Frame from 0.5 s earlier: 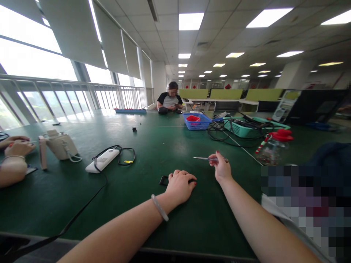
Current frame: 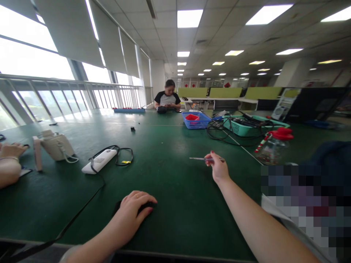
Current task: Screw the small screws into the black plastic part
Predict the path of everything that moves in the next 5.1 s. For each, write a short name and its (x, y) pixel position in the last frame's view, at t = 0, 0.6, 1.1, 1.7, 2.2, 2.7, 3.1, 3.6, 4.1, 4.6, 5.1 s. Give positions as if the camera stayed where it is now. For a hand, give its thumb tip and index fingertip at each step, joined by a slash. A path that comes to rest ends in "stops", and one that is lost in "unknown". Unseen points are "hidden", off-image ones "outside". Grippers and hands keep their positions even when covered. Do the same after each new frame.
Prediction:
small silver screwdriver: (208, 159) (206, 159) (205, 159) (204, 160) (205, 160) (204, 160) (203, 160) (203, 162) (195, 159) (190, 169) (184, 178)
black plastic housing: (144, 209) (130, 207) (133, 206) (131, 209) (131, 209) (134, 208) (136, 206) (136, 208) (170, 180) (173, 166) (175, 167)
black rectangular plastic frame: (118, 207) hidden hidden (118, 210) (131, 199) (135, 203) (136, 204) (137, 206) (171, 178) (173, 164) (174, 165)
small black insert with metal contacts: (165, 188) (122, 199) hidden hidden hidden hidden hidden hidden hidden hidden hidden
left hand: (151, 206)/(157, 204) (123, 200)/(127, 192) (130, 204)/(136, 199) (116, 213)/(125, 194) (122, 205)/(130, 191) (127, 209)/(139, 196) (129, 210)/(142, 198) (131, 212)/(140, 198) (170, 183)/(174, 175) (175, 170)/(175, 159) (174, 170)/(176, 163)
right hand: (211, 151)/(206, 158) (208, 151)/(204, 159) (207, 152)/(203, 159) (205, 152)/(202, 160) (205, 153)/(202, 160) (205, 153)/(202, 160) (204, 153)/(201, 161) (204, 154)/(200, 161) (192, 161)/(191, 158) (186, 167)/(185, 171) (178, 176)/(179, 178)

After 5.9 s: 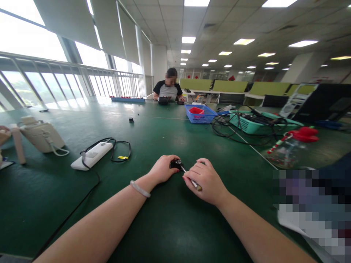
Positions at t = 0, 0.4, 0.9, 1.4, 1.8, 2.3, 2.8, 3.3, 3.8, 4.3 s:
small silver screwdriver: (191, 180) (193, 174) (201, 165) (203, 168) (194, 173) (197, 169) (204, 163) (205, 162) (215, 158) (215, 159)
black plastic housing: (175, 165) (176, 165) (178, 167) (179, 169) (179, 168) (180, 169) (179, 168) (179, 168) (186, 177) (178, 200)
black rectangular plastic frame: (175, 163) (176, 163) (177, 165) (178, 167) (178, 166) (179, 167) (179, 160) (172, 166) (165, 170) (153, 191)
small black insert with metal contacts: (178, 161) (180, 161) (193, 158) (193, 158) (193, 158) (193, 158) (193, 158) (192, 164) (192, 174) (184, 201)
left hand: (176, 169)/(180, 160) (178, 171)/(181, 159) (178, 172)/(180, 159) (178, 173)/(181, 162) (179, 174)/(182, 161) (179, 173)/(182, 161) (177, 163)/(182, 154) (170, 164)/(174, 163) (197, 184)/(198, 165) (184, 205)/(191, 200)
right hand: (185, 176)/(185, 180) (187, 172)/(187, 176) (196, 160)/(196, 167) (197, 161)/(196, 170) (188, 170)/(188, 177) (192, 165)/(191, 171) (200, 159)/(197, 164) (201, 158)/(199, 162) (216, 151)/(210, 157) (215, 152)/(209, 158)

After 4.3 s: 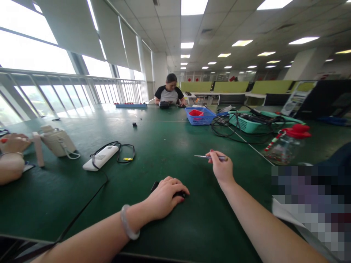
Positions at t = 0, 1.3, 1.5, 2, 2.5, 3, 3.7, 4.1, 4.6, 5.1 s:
small silver screwdriver: (212, 157) (208, 159) (208, 159) (207, 160) (207, 160) (207, 160) (207, 160) (207, 160) (206, 159) (202, 155)
black plastic housing: (178, 195) (139, 211) (139, 215) (138, 214) (138, 214) (140, 214) (136, 211) (136, 211) (146, 205) (182, 167)
black rectangular plastic frame: (155, 187) hidden hidden hidden (124, 196) (142, 211) (138, 208) (138, 208) (147, 203) (182, 165)
small black insert with metal contacts: (184, 195) (136, 206) (137, 207) hidden hidden hidden hidden hidden hidden hidden
left hand: (184, 199)/(190, 195) (132, 207)/(140, 199) (135, 207)/(141, 199) (135, 216)/(143, 201) (121, 206)/(127, 188) (135, 219)/(146, 201) (135, 216)/(140, 196) (134, 216)/(140, 197) (144, 207)/(149, 195) (181, 168)/(182, 163)
right hand: (211, 150)/(206, 157) (207, 153)/(203, 161) (206, 152)/(203, 160) (206, 152)/(202, 160) (206, 152)/(202, 160) (205, 152)/(202, 161) (205, 153)/(201, 160) (205, 153)/(201, 161) (204, 153)/(201, 160) (199, 157)/(196, 154)

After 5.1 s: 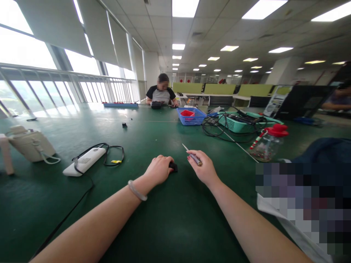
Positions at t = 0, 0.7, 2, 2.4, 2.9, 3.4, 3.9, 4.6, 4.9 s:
small silver screwdriver: (192, 155) (185, 168) (182, 169) (187, 161) (190, 160) (190, 163) (181, 170) (194, 159) (191, 154)
small black insert with metal contacts: hidden hidden (173, 160) (172, 160) (178, 154) stops
left hand: (172, 168)/(173, 163) (172, 167)/(172, 161) (172, 167)/(171, 160) (172, 168)/(172, 160) (172, 170)/(175, 161) (173, 172)/(175, 161) (174, 172)/(176, 162) (171, 163)/(175, 154) (161, 165)/(168, 158)
right hand: (189, 157)/(187, 153) (184, 166)/(183, 170) (180, 169)/(178, 171) (185, 159)/(183, 163) (188, 155)/(187, 161) (187, 159)/(187, 167) (178, 169)/(178, 173) (192, 154)/(188, 161) (189, 154)/(187, 154)

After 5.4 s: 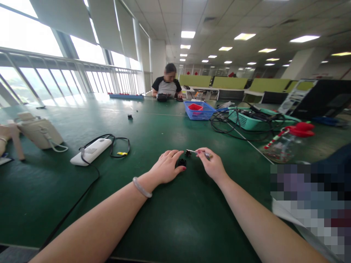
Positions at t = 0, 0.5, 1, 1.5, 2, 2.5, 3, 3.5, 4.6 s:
small silver screwdriver: (200, 153) (214, 152) (212, 154) (211, 154) (211, 154) (209, 155) (209, 155) (209, 155) (204, 152)
black plastic housing: (182, 164) (187, 170) (172, 206) (139, 211) (143, 218) (141, 220) (141, 218) (142, 220) (183, 164)
black rectangular plastic frame: (169, 161) (165, 162) (143, 195) hidden hidden hidden (126, 216) (145, 218) (183, 162)
small black insert with metal contacts: (188, 153) (191, 167) (173, 185) (147, 212) (133, 212) hidden hidden hidden hidden
left hand: (185, 167)/(183, 152) (195, 176)/(196, 161) (174, 211)/(180, 205) (140, 215)/(147, 203) (136, 214)/(138, 205) (141, 218)/(143, 212) (122, 220)/(134, 196) (137, 224)/(149, 205) (183, 168)/(186, 161)
right hand: (198, 151)/(196, 153) (216, 145)/(209, 151) (214, 147)/(207, 154) (213, 148)/(207, 155) (212, 148)/(206, 155) (210, 148)/(205, 156) (210, 148)/(204, 155) (210, 148)/(205, 156) (202, 151)/(198, 151)

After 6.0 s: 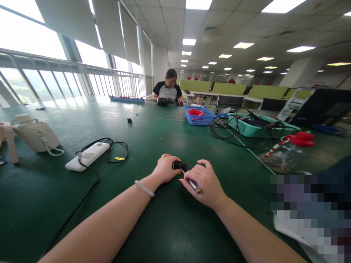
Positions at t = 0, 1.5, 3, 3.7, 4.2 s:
small silver screwdriver: (191, 182) (201, 166) (197, 169) (202, 157) (195, 161)
black rectangular plastic frame: (178, 165) (178, 165) (178, 165) (173, 162) (167, 165)
small black insert with metal contacts: hidden (184, 158) (190, 151) (190, 151) (184, 155)
left hand: (180, 170)/(180, 163) (181, 172)/(181, 162) (181, 172)/(183, 161) (169, 163)/(175, 158) (171, 168)/(169, 160)
right hand: (182, 179)/(186, 182) (195, 163)/(197, 168) (192, 166)/(192, 171) (199, 157)/(198, 154) (193, 162)/(190, 157)

